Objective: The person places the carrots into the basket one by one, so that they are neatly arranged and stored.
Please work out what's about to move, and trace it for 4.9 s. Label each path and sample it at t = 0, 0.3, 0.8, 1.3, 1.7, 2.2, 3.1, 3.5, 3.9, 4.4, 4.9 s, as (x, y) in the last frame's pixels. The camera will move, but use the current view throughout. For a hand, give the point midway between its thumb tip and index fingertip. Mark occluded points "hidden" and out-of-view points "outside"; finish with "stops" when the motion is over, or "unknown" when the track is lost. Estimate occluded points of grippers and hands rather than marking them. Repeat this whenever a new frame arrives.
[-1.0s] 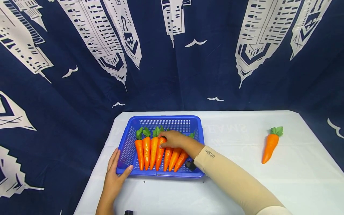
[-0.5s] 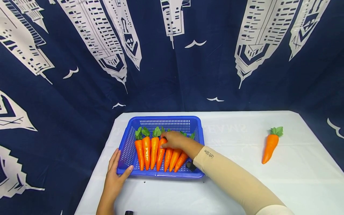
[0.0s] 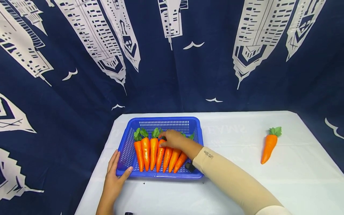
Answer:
right hand: (163, 142) (162, 136) (161, 123) (177, 113) (197, 111) (221, 112) (269, 123) (278, 130) (279, 136) (277, 139) (277, 139)

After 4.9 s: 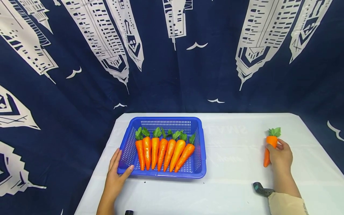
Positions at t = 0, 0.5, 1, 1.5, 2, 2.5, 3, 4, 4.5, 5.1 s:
orange toy carrot with green leaves: (270, 149) (267, 147) (257, 140) (242, 135) (225, 133) (208, 132) (191, 130) (169, 134) (166, 143) (165, 151)
right hand: (279, 141) (277, 137) (267, 130) (250, 123) (231, 121) (212, 121) (194, 119) (172, 123) (169, 133) (168, 142)

